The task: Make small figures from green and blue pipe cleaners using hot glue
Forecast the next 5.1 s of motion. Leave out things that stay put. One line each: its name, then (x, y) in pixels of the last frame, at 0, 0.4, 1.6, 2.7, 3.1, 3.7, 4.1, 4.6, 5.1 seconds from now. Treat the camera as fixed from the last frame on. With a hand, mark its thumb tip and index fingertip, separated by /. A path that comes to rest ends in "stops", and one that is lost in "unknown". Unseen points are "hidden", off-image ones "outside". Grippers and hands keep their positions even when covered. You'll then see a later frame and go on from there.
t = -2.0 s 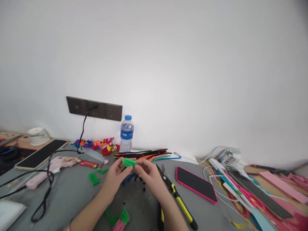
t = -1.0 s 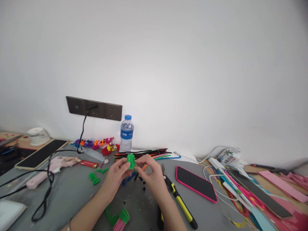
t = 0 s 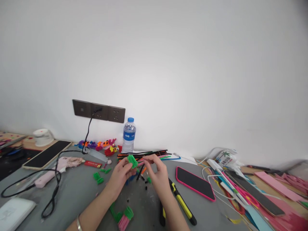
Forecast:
green pipe cleaner figure: (133, 161) hidden (127, 159) (128, 161) (127, 157) (126, 153) stops
pink hot glue gun: (61, 166) (61, 166) (58, 166) (56, 167) (140, 161) (147, 165) stops
right hand: (145, 161)/(142, 161) (86, 196)/(78, 192) (29, 189)/(41, 180) (46, 182)/(64, 161) (138, 164)/(129, 165) (146, 165)/(134, 170) (146, 165)/(135, 170) (147, 164)/(138, 172) (146, 164)/(139, 173)

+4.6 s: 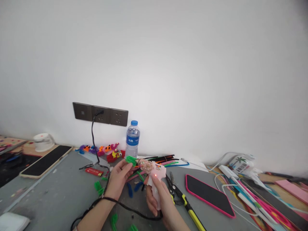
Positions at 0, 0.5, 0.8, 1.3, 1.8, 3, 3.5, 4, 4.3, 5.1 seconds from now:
green pipe cleaner figure: (131, 160) (130, 160) (130, 160) (131, 160) hidden (133, 164) (135, 164) (136, 165) (137, 165) (141, 169)
pink hot glue gun: (155, 173) (155, 173) (155, 173) (158, 173) (110, 189) (39, 185) (43, 187) stops
right hand: (154, 174)/(144, 182) (153, 173)/(144, 183) (154, 173)/(145, 182) (156, 174)/(149, 180) (113, 208)/(108, 195) (20, 226)/(31, 199) unknown

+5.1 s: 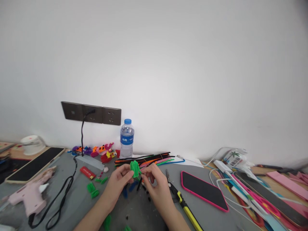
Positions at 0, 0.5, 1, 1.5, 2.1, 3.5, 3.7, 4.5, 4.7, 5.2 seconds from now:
right hand: (144, 174)/(141, 176) (145, 174)/(143, 179) (143, 175)/(142, 179) (143, 175)/(141, 180) (143, 175)/(137, 175) stops

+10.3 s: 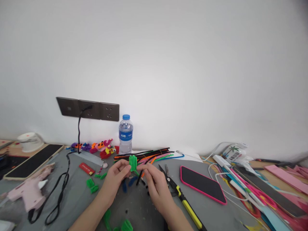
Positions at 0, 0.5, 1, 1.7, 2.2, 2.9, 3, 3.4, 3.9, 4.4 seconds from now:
green pipe cleaner figure: (133, 162) (133, 162) (133, 163) (133, 164) (136, 171) (137, 177) stops
left hand: (132, 164)/(129, 167) (132, 164)/(132, 164) (132, 164)/(132, 164) (132, 164)/(133, 163) (135, 167)/(136, 170) (136, 170)/(134, 173) (136, 171)/(134, 174) stops
right hand: (145, 170)/(135, 169) (145, 169)/(135, 169) (145, 170)/(135, 170) (149, 170)/(139, 171) (143, 169)/(140, 158) (138, 177)/(135, 170) (138, 177)/(135, 171) stops

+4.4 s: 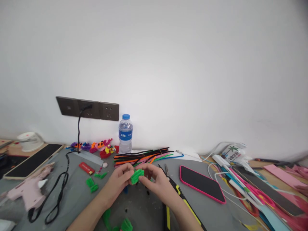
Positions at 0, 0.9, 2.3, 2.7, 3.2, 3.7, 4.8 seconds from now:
green pipe cleaner figure: (137, 176) (140, 171) stops
left hand: (136, 168)/(132, 175) (138, 175)/(138, 171) (135, 174)/(137, 171) (136, 174)/(137, 171) (137, 174)/(137, 172) stops
right hand: (139, 177)/(135, 172) (140, 174)/(141, 170) (140, 173)/(142, 170) (140, 173)/(141, 169) (139, 173)/(141, 170) (139, 173)/(141, 169) (139, 171)/(141, 166)

